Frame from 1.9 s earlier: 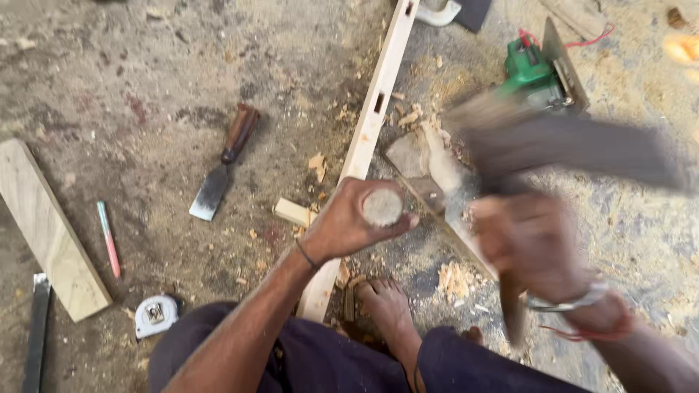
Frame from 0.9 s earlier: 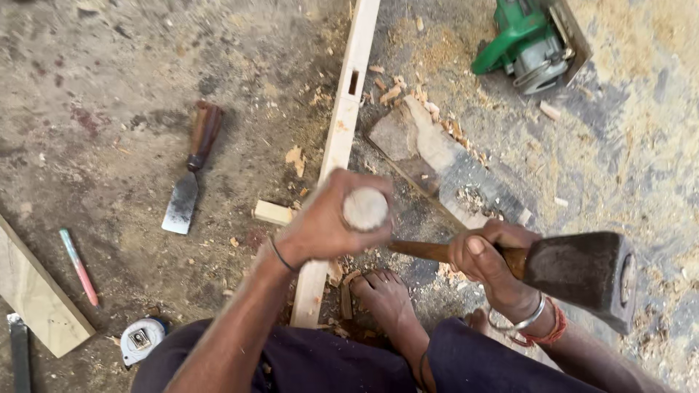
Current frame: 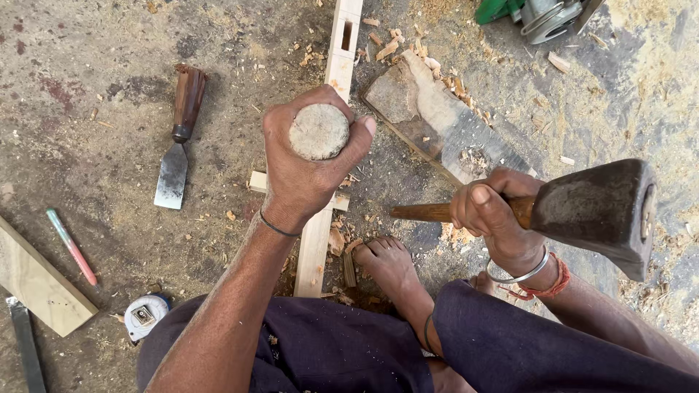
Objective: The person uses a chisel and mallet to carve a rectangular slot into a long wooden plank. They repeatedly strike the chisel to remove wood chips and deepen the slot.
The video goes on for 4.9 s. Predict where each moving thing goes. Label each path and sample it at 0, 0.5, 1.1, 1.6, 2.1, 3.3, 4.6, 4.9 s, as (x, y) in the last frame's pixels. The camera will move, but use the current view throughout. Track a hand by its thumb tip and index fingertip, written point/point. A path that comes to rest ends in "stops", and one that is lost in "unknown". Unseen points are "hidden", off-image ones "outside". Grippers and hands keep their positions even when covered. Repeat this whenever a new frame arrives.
narrow chisel with round pale wooden handle: (319, 132) (368, 157) (367, 158) (380, 174) (360, 163) (339, 93) (356, 126) (361, 121)
iron adze hammer with wooden handle: (552, 212) (552, 211) (660, 161) (590, 187) (442, 141) (541, 197) (441, 106) (656, 132)
left hand: (368, 124)/(354, 137) (404, 151)/(384, 152) (402, 163)/(392, 150) (409, 182)/(402, 165) (402, 184)/(390, 146) (374, 118)/(355, 97) (390, 139)/(378, 116) (393, 134)/(382, 123)
right hand: (484, 190)/(488, 216) (488, 188)/(492, 214) (517, 140)/(525, 141) (519, 178)/(510, 168) (427, 191)/(432, 173) (477, 184)/(476, 202) (370, 259)/(365, 251) (372, 260)/(366, 250)

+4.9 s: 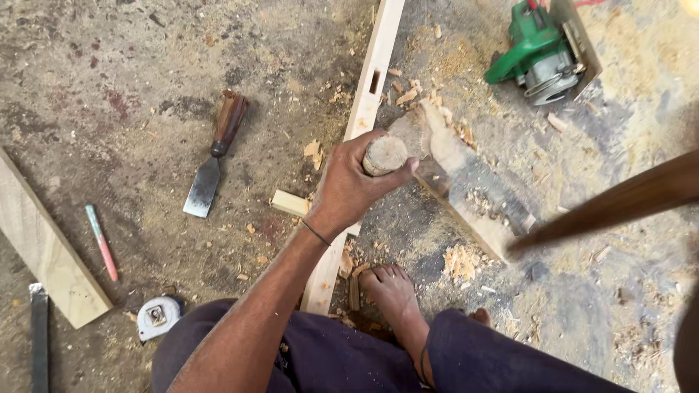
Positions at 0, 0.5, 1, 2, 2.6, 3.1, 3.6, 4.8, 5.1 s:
narrow chisel with round pale wooden handle: (383, 156) (376, 211) (361, 110) (395, 171) (381, 231) (374, 143) (387, 154) (374, 208) (381, 87)
iron adze hammer with wooden handle: (644, 193) (498, 176) (546, 244) (549, 133) (500, 176) (554, 253) (555, 247) (472, 159) (542, 238)
left hand: (411, 170)/(401, 160) (412, 182)/(405, 170) (395, 103)/(383, 108) (422, 190)/(403, 156) (414, 220)/(406, 202) (398, 157)/(390, 146) (415, 169)/(404, 157) (411, 199)/(399, 171) (413, 91)/(396, 86)
right hand: (373, 290)/(369, 280) (462, 214)/(467, 230) (483, 233)/(486, 254) (376, 289)/(371, 281) (460, 209)/(465, 230) (489, 242)/(487, 261) (486, 235)/(488, 250) (457, 207)/(461, 219) (478, 223)/(483, 242)

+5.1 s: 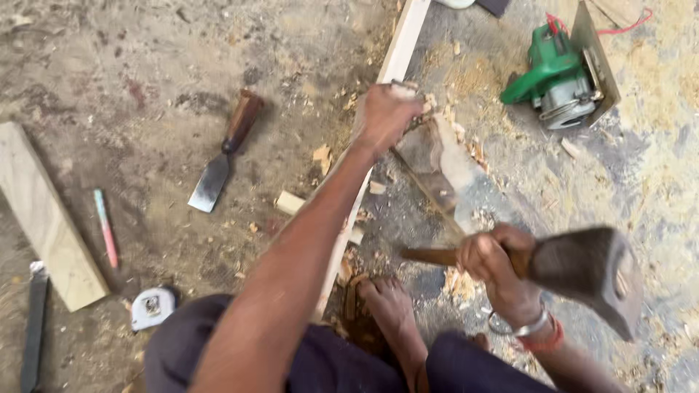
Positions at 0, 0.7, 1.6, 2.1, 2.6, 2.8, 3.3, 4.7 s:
narrow chisel with round pale wooden handle: (398, 98) (372, 159) (411, 202) (411, 188) (402, 154) (376, 105) (331, 166) (396, 198)
iron adze hammer with wooden handle: (548, 263) (559, 280) (612, 263) (550, 185) (544, 246) (545, 285) (568, 277) (644, 248)
left hand: (429, 105)/(412, 99) (406, 162)/(390, 169) (437, 221)/(431, 193) (429, 213)/(421, 192) (418, 148)/(413, 123) (405, 104)/(395, 95) (375, 164)/(361, 172) (421, 214)/(419, 189)
right hand: (484, 242)/(488, 262) (498, 252)/(494, 273) (375, 295)/(370, 287) (483, 227)/(482, 230) (457, 249)/(462, 252) (481, 252)/(482, 271) (510, 250)/(501, 268) (551, 245)/(542, 276)

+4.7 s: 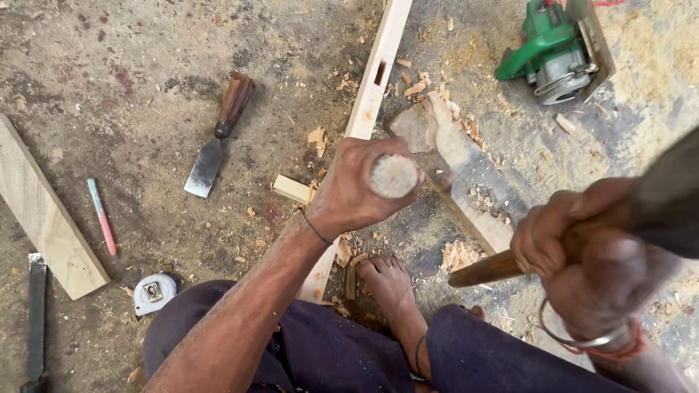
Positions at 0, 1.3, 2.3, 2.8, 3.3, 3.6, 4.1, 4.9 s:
narrow chisel with round pale wooden handle: (393, 176) (384, 170) (372, 98) (306, 163) (318, 279) stops
iron adze hammer with wooden handle: (639, 213) (450, 154) (538, 243) (540, 243) (503, 270) (506, 272) stops
left hand: (418, 190)/(415, 166) (410, 186)/(404, 159) (399, 92)/(384, 87) (349, 160)/(339, 159) (367, 278)/(353, 265) (367, 270)/(352, 263) stops
right hand: (547, 214)/(538, 246) (447, 200)/(456, 196) (473, 219)/(476, 241) (480, 222)/(477, 241) (363, 287)/(355, 278) stops

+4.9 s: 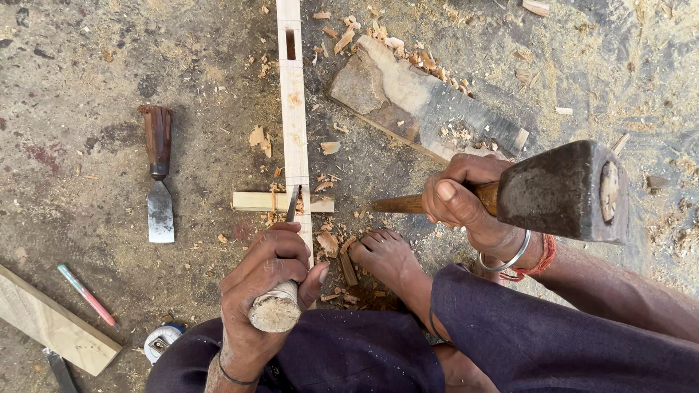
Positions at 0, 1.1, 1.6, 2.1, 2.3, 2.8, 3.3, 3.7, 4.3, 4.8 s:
narrow chisel with round pale wooden handle: (277, 299) (307, 294) (314, 228) (320, 189) (314, 205) (321, 169) (306, 151) (269, 74) (240, 130) (319, 125)
iron adze hammer with wooden handle: (518, 196) (507, 201) (459, 246) (564, 183) (399, 161) (512, 88) (436, 151) (484, 153) (503, 159) (529, 86)
left hand: (332, 271)/(313, 274) (349, 264)/(331, 268) (337, 207)/(332, 199) (349, 180)/(338, 178) (349, 195)/(334, 166) (346, 164)/(332, 160) (337, 136)/(327, 109) (294, 57)/(284, 63) (287, 117)/(276, 134) (346, 135)/(328, 107)
right hand: (368, 259)/(361, 254) (364, 256)/(357, 250) (421, 226)/(414, 209) (375, 253)/(367, 248) (373, 251)/(363, 247) (379, 252)/(365, 246) (387, 189)/(392, 167) (419, 167)/(433, 184) (433, 164)/(446, 183) (444, 128)/(449, 142)

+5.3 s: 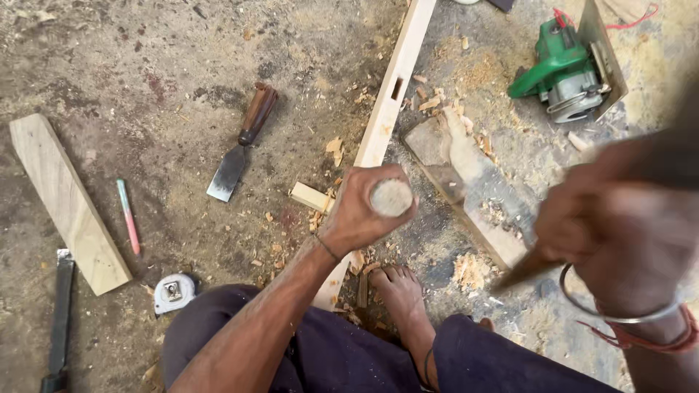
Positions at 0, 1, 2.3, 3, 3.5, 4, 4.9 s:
narrow chisel with round pale wooden handle: (391, 198) (426, 169) (381, 126) (407, 168) (405, 157) (402, 169) (408, 162)
iron adze hammer with wooden handle: (655, 175) (634, 176) (584, 220) (531, 157) (619, 195) (561, 160) (553, 268)
left hand: (413, 203)/(406, 195) (435, 191)/(428, 157) (405, 145)/(391, 138) (426, 179)/(417, 160) (429, 171)/(419, 159) (426, 188)/(420, 174) (431, 177)/(422, 168)
right hand: (547, 211)/(529, 226) (432, 268)/(431, 264) (654, 167)/(627, 201) (524, 196)/(515, 231) (615, 188)/(559, 186) (494, 198)/(486, 207) (500, 247)/(496, 264)

